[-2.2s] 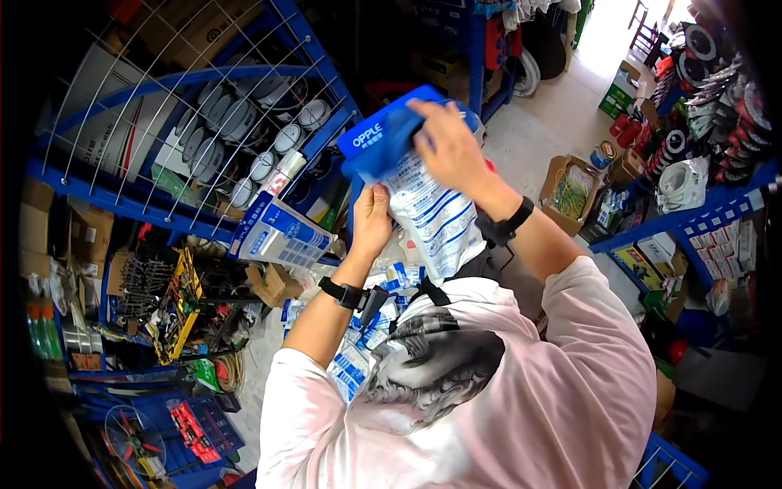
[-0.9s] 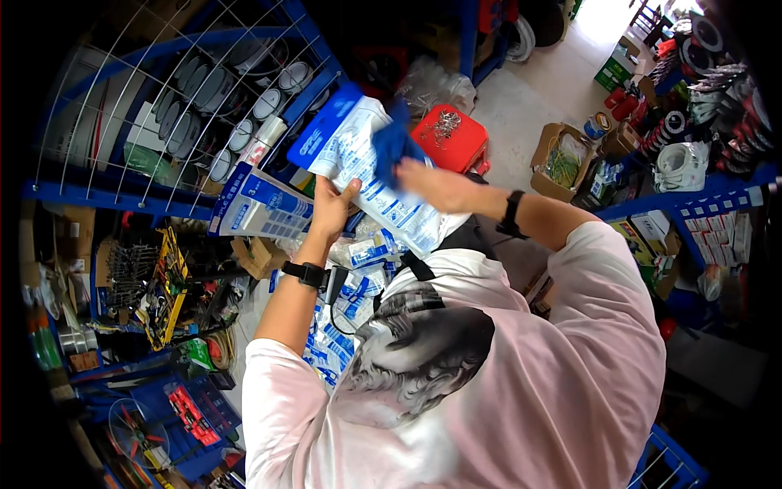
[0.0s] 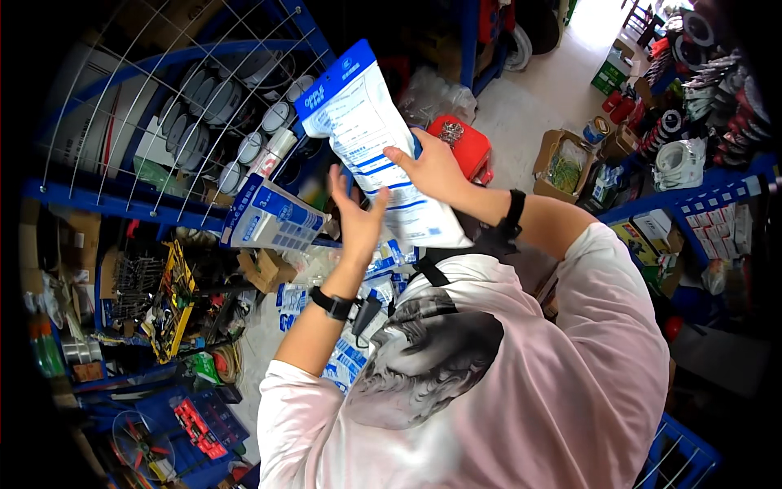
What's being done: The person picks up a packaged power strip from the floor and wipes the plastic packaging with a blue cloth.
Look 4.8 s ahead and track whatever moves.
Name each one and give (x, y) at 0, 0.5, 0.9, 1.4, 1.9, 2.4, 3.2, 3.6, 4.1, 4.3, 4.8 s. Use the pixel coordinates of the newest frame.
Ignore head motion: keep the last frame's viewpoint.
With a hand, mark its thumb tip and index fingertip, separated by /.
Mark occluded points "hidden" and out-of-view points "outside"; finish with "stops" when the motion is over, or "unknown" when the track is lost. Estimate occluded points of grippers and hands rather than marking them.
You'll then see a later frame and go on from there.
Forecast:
packaged power strip in blue and clear bag: (379, 153) (373, 180) (395, 191) (378, 200) (349, 205) (338, 189) (329, 232) (318, 232) (274, 233) (272, 229) (274, 221)
blue cloth: (415, 144) (390, 71) (352, 118) (465, 152) (464, 128) (444, 134) (378, 156) hidden hidden hidden hidden
left hand: (386, 191)/(330, 172) (350, 210)/(387, 171) (350, 173)/(375, 152) (339, 177)/(353, 160) (355, 206)/(357, 194) (362, 247)/(364, 220) (287, 268)/(284, 266) (283, 249)/(284, 245) (231, 248)/(235, 247) (227, 241)/(232, 239) (231, 234)/(239, 236)
right hand: (387, 156)/(399, 143) (363, 132)/(355, 92) (395, 186)/(371, 178) (486, 161)/(472, 160) (437, 148)/(428, 144) (313, 68)/(304, 93) (304, 203)/(306, 202) (305, 196)/(304, 201) (257, 198)/(262, 201) (253, 193)/(257, 195) (255, 191)/(261, 190)

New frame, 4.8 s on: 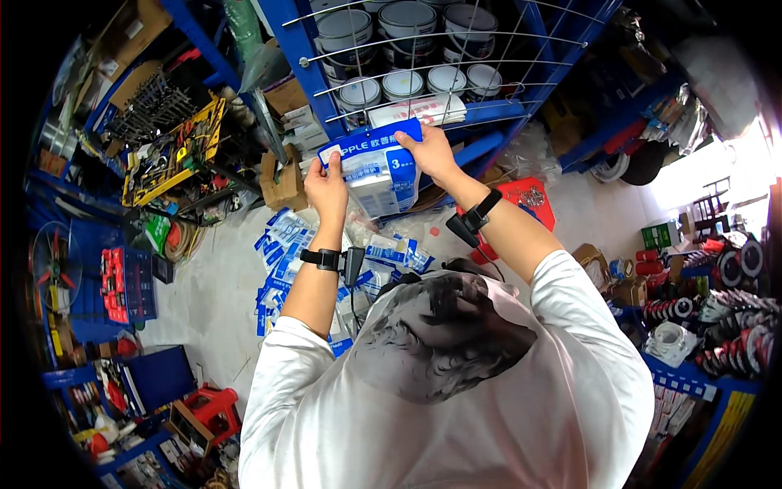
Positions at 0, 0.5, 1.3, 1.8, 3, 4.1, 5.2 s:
blue cloth: hidden hidden (525, 222) (536, 217) (361, 406) (302, 374) (399, 442)
left hand: (334, 153)/(336, 160) (323, 191)/(317, 192) (479, 222)/(476, 223) (483, 248)/(480, 247) (375, 407)/(354, 398) (320, 381)/(307, 388) (364, 470)/(371, 442)
right hand: (397, 136)/(398, 137) (446, 177)/(448, 166) (517, 238)/(515, 230) (521, 222)/(522, 222) (371, 398)/(361, 394) (286, 345)/(278, 341) (379, 451)/(379, 453)

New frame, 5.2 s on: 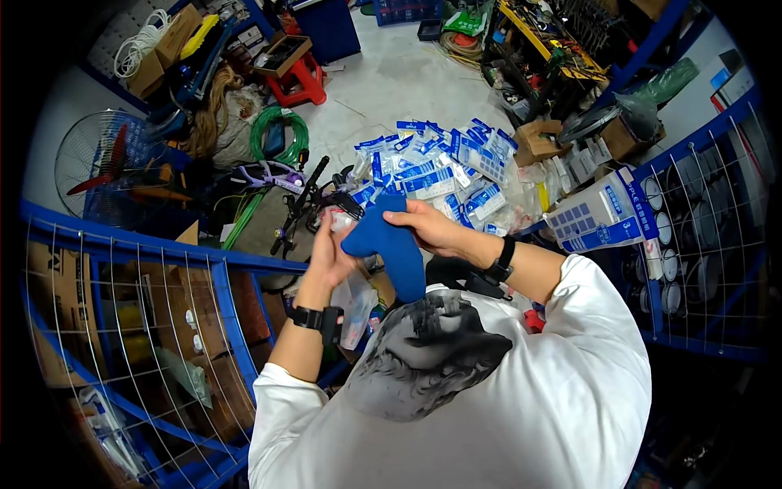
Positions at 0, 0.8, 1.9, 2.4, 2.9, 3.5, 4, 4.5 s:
packaged power strip in blue and clear bag: (478, 156) (478, 156) (478, 155) (474, 146) (436, 181) (443, 230) (519, 220) (533, 181)
blue cloth: (389, 242) (376, 170) (377, 202) (365, 174) (407, 147) (429, 180) (506, 193) (527, 174)
left hand: (328, 208)/(367, 216) (368, 171)/(370, 178) (377, 202)/(373, 208) (363, 173)/(365, 179) (422, 187)/(418, 174) (446, 193)/(454, 187) (520, 199)/(524, 203) (538, 169)/(540, 172)
right hand: (385, 218)/(375, 219) (408, 156)/(407, 163) (470, 165)/(467, 166) (499, 145)/(498, 150) (430, 140)/(432, 157) (454, 168)/(457, 183) (517, 255)/(534, 251) (536, 209)/(540, 214)

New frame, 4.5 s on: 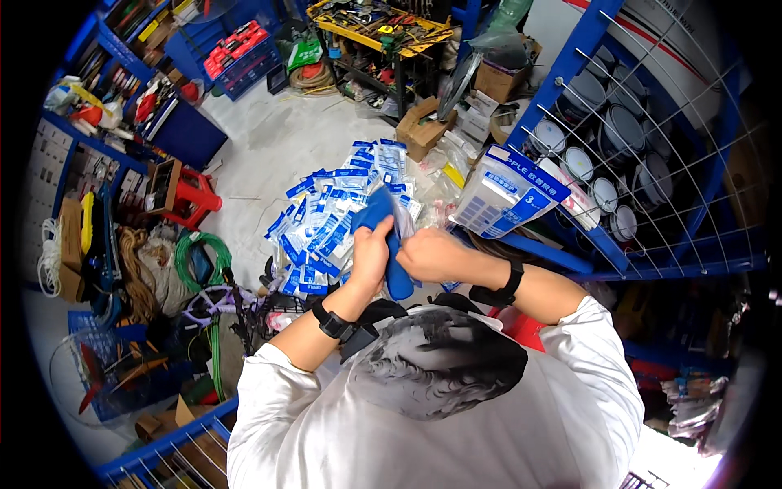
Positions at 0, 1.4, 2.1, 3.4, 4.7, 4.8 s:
packaged power strip in blue and clear bag: (397, 226) (390, 146) (428, 197) (395, 247) (454, 304) (458, 313)
blue cloth: (381, 232) (375, 240) (360, 294) (364, 245) (435, 276) (445, 286)
left hand: (390, 220)/(395, 219) (375, 261)/(390, 232) (332, 315)/(360, 297) (368, 254)/(404, 254) (443, 312)/(479, 271) (444, 318)/(481, 279)
right hand: (408, 262)/(418, 260) (365, 214)/(362, 198) (436, 206)/(398, 193) (397, 235)/(374, 239) (464, 312)/(455, 320) (473, 313)/(459, 317)

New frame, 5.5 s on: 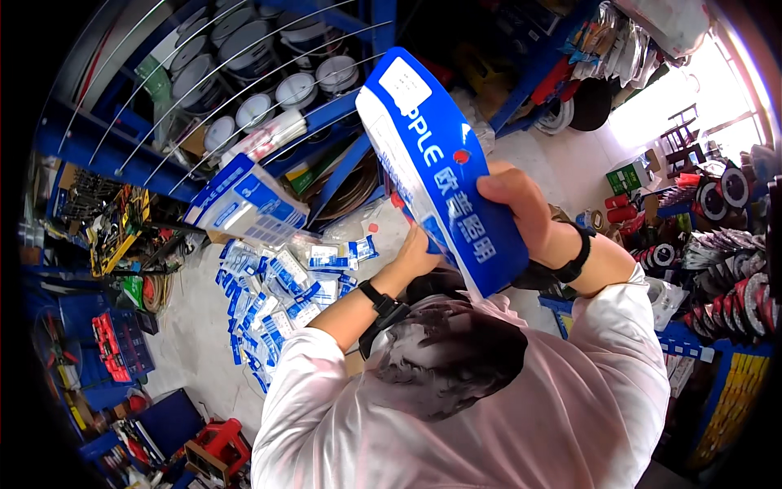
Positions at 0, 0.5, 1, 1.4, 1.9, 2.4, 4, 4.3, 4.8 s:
packaged power strip in blue and clear bag: (434, 177) (490, 215) (453, 185) (446, 180) (453, 228) (461, 151) (452, 184) (416, 195) (416, 240)
blue cloth: (430, 238) (452, 168) (433, 168) (413, 172) (462, 181) (460, 214) (451, 99) (430, 130) (381, 175)
left hand: (461, 237)/(465, 207) (476, 215)/(470, 170) (454, 267)/(431, 184) (419, 225)/(422, 190) (411, 201)/(421, 182) (384, 162)/(409, 129) (336, 147)/(405, 122) (300, 196)/(346, 177) (385, 241)/(376, 230)
right hand: (479, 194)/(443, 197) (497, 212)/(489, 206) (445, 208)/(444, 220) (435, 202)/(435, 221) (468, 169)/(470, 168) (417, 283)/(377, 260) (450, 126)/(461, 72) (434, 141)/(408, 153) (399, 184)/(387, 168)

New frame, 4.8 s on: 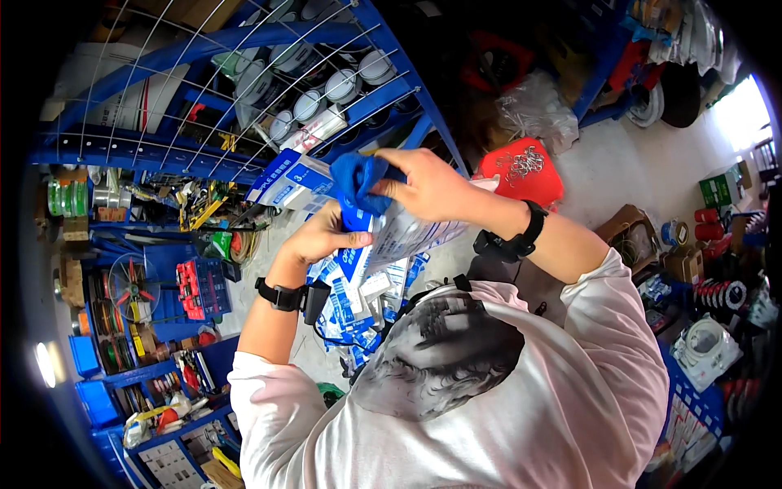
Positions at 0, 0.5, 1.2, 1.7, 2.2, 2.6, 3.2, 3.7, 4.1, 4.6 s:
packaged power strip in blue and clear bag: (397, 238) (371, 192) (364, 185) (353, 176) (389, 151) (368, 157) (339, 133) (363, 169) (390, 200) (363, 206)
blue cloth: (358, 181) (423, 143) (443, 130) (420, 143) (449, 183) (421, 142) (467, 86) (458, 91) (425, 141) (498, 195)
left hand: (371, 236)/(370, 225) (338, 169)/(330, 194) (253, 176)/(284, 142) (279, 158)/(300, 133) (276, 141)/(320, 122) (237, 166)/(292, 132) (164, 184)/(210, 140) (186, 164)/(246, 130) (256, 172)/(293, 148) (185, 171)/(234, 147)
right hand: (371, 190)/(370, 173) (415, 183)/(410, 146) (407, 141)/(407, 143) (408, 181)/(378, 173) (429, 237)/(421, 202) (427, 137)/(415, 142) (463, 73)/(445, 70) (460, 95)/(452, 104) (435, 149)/(425, 160) (498, 156)/(461, 173)

